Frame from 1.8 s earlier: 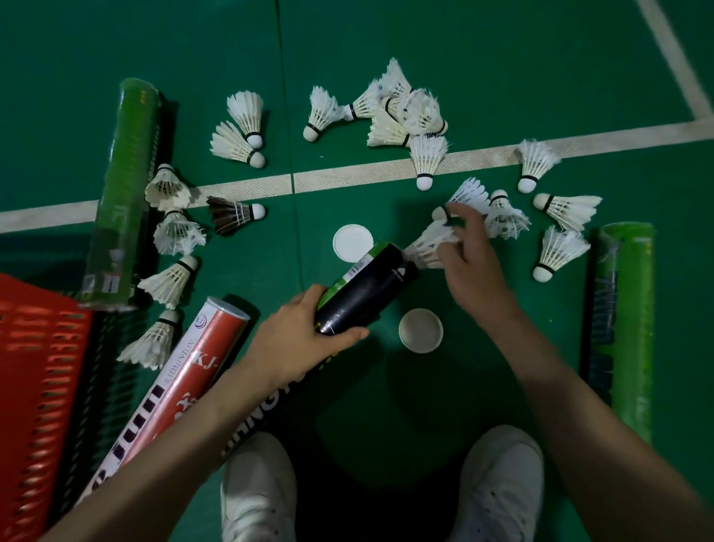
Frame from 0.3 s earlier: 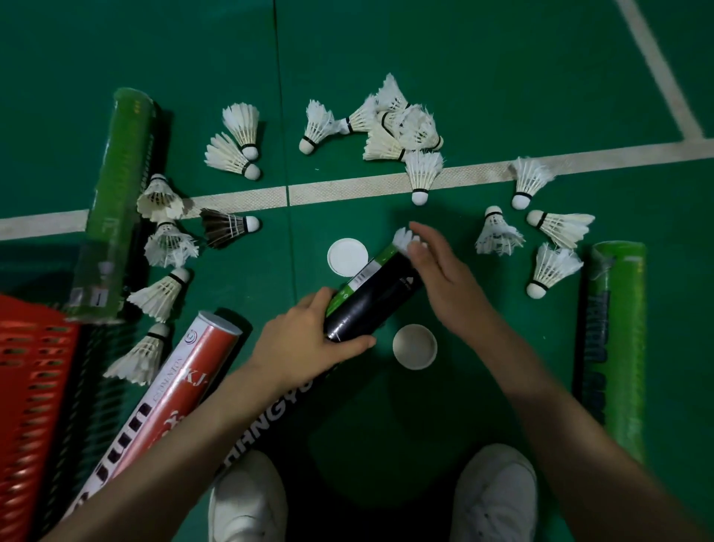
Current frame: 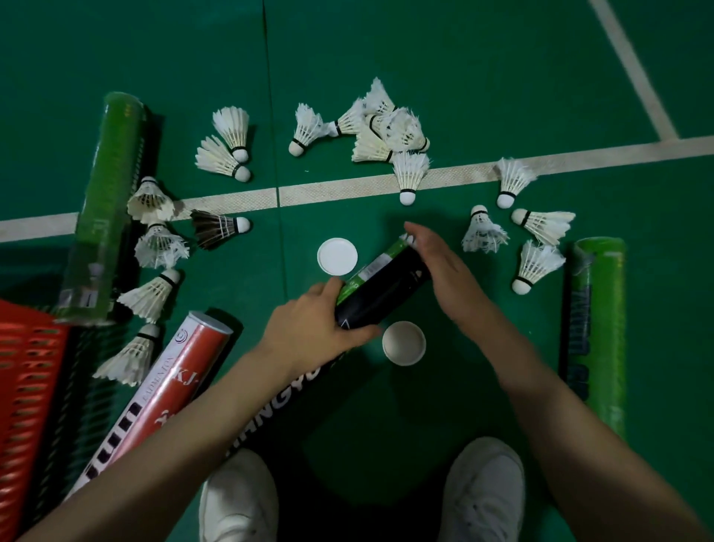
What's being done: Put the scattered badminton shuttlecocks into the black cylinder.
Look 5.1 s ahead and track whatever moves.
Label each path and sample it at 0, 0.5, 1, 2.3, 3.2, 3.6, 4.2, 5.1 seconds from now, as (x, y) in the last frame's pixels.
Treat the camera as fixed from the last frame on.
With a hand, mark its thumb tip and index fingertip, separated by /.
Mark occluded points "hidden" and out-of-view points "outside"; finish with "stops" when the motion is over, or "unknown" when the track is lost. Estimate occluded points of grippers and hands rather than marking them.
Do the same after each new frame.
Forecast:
black shuttlecock tube: (318, 346) (317, 346) (309, 351) (364, 339) (374, 314) (365, 331) (331, 339) (300, 342)
white shuttlecock: (483, 231) (485, 230) (442, 263) hidden hidden hidden hidden hidden
white shuttlecock: (535, 266) (535, 266) (535, 266) (512, 280) hidden hidden hidden hidden
white shuttlecock: (544, 225) (544, 225) (544, 225) (544, 225) (544, 225) (545, 219) (439, 237) hidden
left hand: (381, 327)/(343, 298) (377, 329)/(341, 297) (368, 335)/(332, 301) (411, 330)/(379, 288) (427, 304)/(391, 268) (422, 314)/(388, 279) (390, 320)/(354, 282) (367, 302)/(345, 229)
right hand: (418, 233)/(401, 220) (471, 221)/(470, 221) (449, 253)/(447, 241) (520, 272)/(526, 242) (482, 229)/(478, 227) (519, 229)/(535, 219) (451, 240)/(458, 209) (407, 200)/(399, 203)

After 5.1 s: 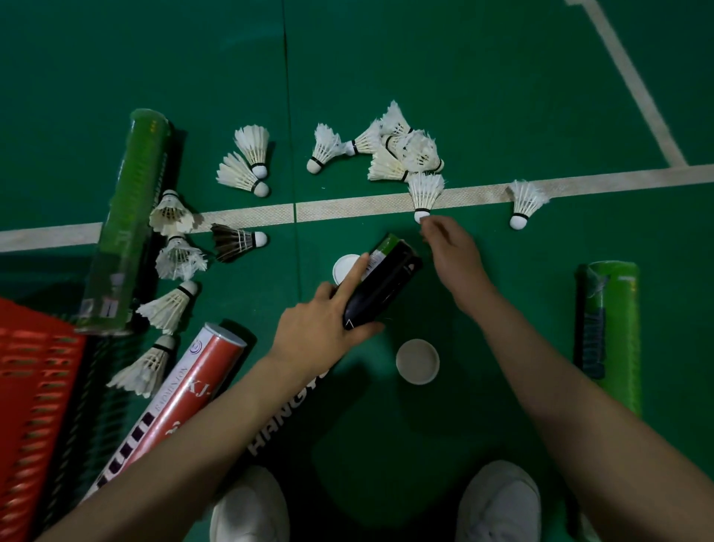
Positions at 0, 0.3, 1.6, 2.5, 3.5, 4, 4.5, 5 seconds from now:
black shuttlecock tube: (318, 360) (310, 349) (350, 353) (365, 329) (328, 340) (300, 324) (298, 326) (301, 349)
white shuttlecock: (421, 153) (421, 153) (421, 153) (421, 153) (421, 153) (421, 153) (415, 161) (405, 207)
left hand: (384, 321)/(365, 249) (370, 305)/(350, 240) (418, 319)/(405, 246) (433, 291)/(420, 228) (401, 287)/(381, 218) (367, 266)/(344, 206) (361, 264)/(339, 205) (372, 298)/(349, 222)
right hand: (424, 221)/(415, 224) (415, 206)/(422, 180) (442, 227)/(423, 225) (508, 222)/(527, 188) (411, 195)/(407, 182) (417, 195)/(417, 150) (424, 157)/(427, 162) (410, 191)/(403, 197)

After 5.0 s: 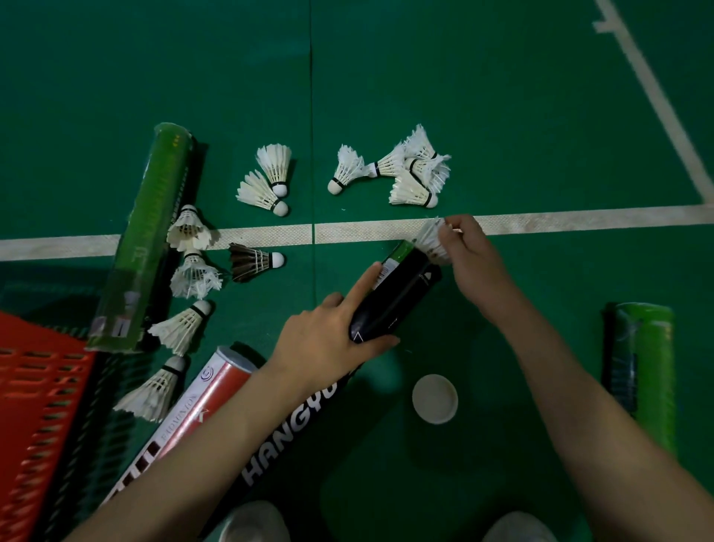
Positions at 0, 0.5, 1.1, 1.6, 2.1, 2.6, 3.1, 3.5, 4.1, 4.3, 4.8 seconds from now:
black shuttlecock tube: (321, 389) (324, 382) (298, 353) (302, 364) (315, 427) (322, 462) (324, 452) (285, 459) (224, 460) (257, 463) (312, 456)
translucent round tube lid: (435, 399) (435, 399) (435, 399) (435, 399) (435, 399) (435, 399) (435, 399) (435, 399) (435, 399) (435, 399) (463, 338)
white shuttlecock: (412, 192) (412, 192) (403, 186) (407, 191) (433, 271) (442, 309) (441, 309) (419, 316) (295, 280) stops
left hand: (398, 337)/(377, 255) (401, 324)/(381, 247) (364, 294)/(342, 233) (367, 304)/(343, 239) (397, 376)/(378, 288) (411, 413)/(398, 318) (405, 397)/(391, 312) (365, 394)/(347, 313) (301, 373)/(271, 301) (336, 377)/(309, 302) (393, 391)/(378, 309)
right hand: (440, 224)/(432, 229) (418, 216)/(400, 237) (420, 223)/(392, 184) (415, 205)/(415, 206) (447, 257)/(438, 262) (452, 287)/(425, 288) (440, 296)/(436, 295) (437, 285)/(429, 288) (382, 329)/(376, 317) (397, 371)/(406, 352) (460, 322)/(459, 304)

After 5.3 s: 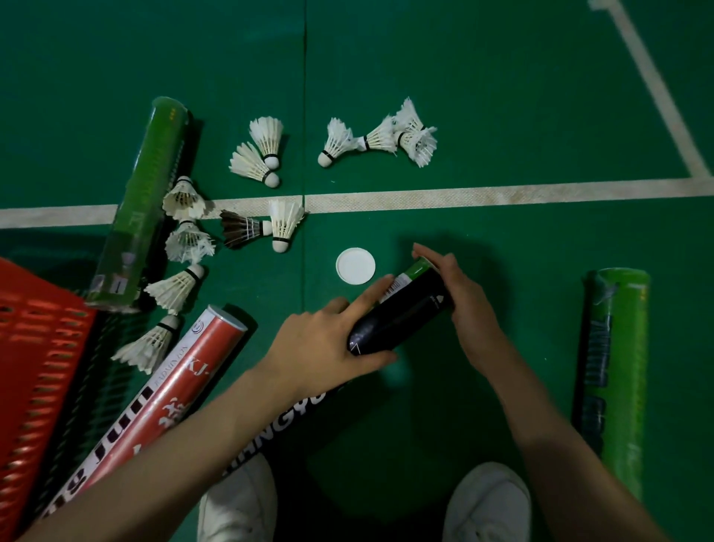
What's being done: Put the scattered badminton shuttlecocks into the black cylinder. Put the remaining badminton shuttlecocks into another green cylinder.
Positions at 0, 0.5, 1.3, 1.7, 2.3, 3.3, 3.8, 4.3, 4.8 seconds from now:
black shuttlecock tube: (318, 391) (310, 393) (278, 375) (244, 409) (294, 337) stops
green shuttlecock tube: (139, 203) (139, 203) (139, 203) (139, 203) (139, 203) (194, 135) (316, 157) (369, 190) (344, 202)
left hand: (399, 359)/(391, 267) (391, 359)/(378, 268) (339, 334)/(319, 264) (282, 325)/(263, 305) (191, 259)/(178, 235) (204, 219)/(161, 184) (302, 212)/(289, 195) (353, 270)/(322, 188) (352, 242)/(320, 177)
right hand: (431, 256)/(406, 244) (400, 267)/(392, 249) (351, 270)/(351, 267) (304, 295)/(305, 269) (295, 263)/(301, 244) (282, 257)/(288, 244) (336, 159)/(326, 165) (336, 198)/(362, 199) (376, 152)/(414, 163)

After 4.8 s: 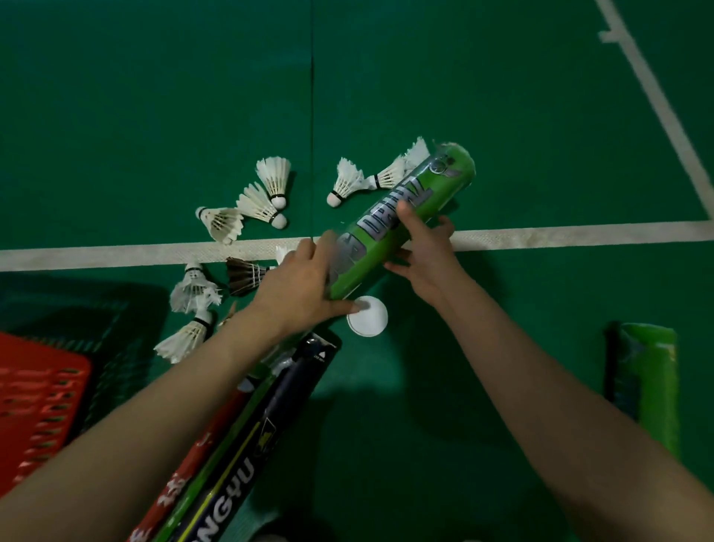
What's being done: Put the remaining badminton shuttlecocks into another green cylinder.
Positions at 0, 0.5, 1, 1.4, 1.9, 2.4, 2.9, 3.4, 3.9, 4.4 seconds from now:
green shuttlecock tube: (357, 251) (325, 221) (280, 218) (255, 222) (278, 199) (297, 192) (280, 220) (266, 249) (265, 232) (240, 244)
white shuttlecock: (423, 181) (421, 178) (413, 174) (408, 177) (402, 182) (402, 182) (402, 182) (401, 169) hidden hidden
white shuttlecock: (418, 153) (418, 153) (418, 153) (418, 153) (426, 138) (431, 126) hidden hidden hidden hidden
white shuttlecock: (389, 174) (389, 174) (389, 174) (389, 174) (389, 174) (389, 174) (389, 174) (389, 174) (389, 174) (361, 150)
left hand: (368, 303)/(334, 230) (348, 234)/(325, 167) (323, 206)/(288, 155) (299, 202)/(268, 172) (322, 184)/(293, 135) (344, 178)/(321, 140) (328, 206)/(305, 158) (313, 235)/(288, 194) (309, 234)/(298, 179) (283, 232)/(259, 196)
right hand: (393, 206)/(431, 211) (404, 177)/(408, 165) (376, 187)/(382, 165) (367, 186)/(367, 180) (402, 147)/(402, 133) (435, 115)/(438, 117) (408, 71)/(383, 101) (397, 168)/(402, 163) (369, 103)/(355, 125) (356, 153)/(353, 152)

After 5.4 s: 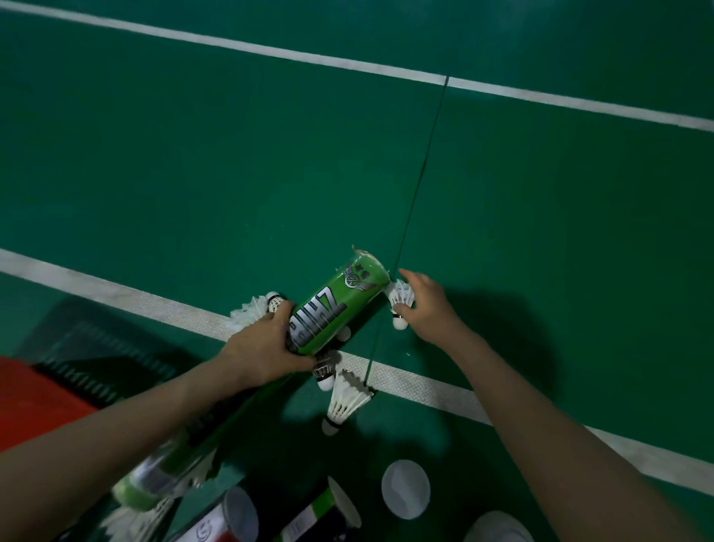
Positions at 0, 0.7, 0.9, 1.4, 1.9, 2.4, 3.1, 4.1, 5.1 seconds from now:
green shuttlecock tube: (262, 369) (279, 369) (270, 370) (248, 390) (272, 388) (252, 385) (259, 377) (192, 403) (256, 392)
white shuttlecock: (345, 402) (345, 402) (345, 402) (344, 402) (442, 299) hidden hidden hidden hidden
white shuttlecock: (400, 302) (419, 285) (408, 285) hidden hidden hidden hidden hidden hidden
white shuttlecock: (353, 283) (353, 283) (353, 283) (353, 283) (353, 283) (383, 276) (436, 263) hidden hidden
left hand: (324, 359)/(298, 308) (338, 381)/(335, 312) (329, 378)/(321, 314) (302, 389)/(290, 321) (317, 398)/(309, 330) (310, 372)/(286, 322) (323, 365)/(299, 317) (265, 357)/(226, 335) (319, 386)/(303, 317)
right hand: (396, 302)/(401, 271) (429, 286)/(413, 276) (425, 289)/(418, 281) (337, 403)/(349, 374) (460, 295)/(460, 280) (395, 260)/(386, 257) (459, 262)/(456, 247) (324, 322)/(317, 289) (391, 252)/(383, 240)

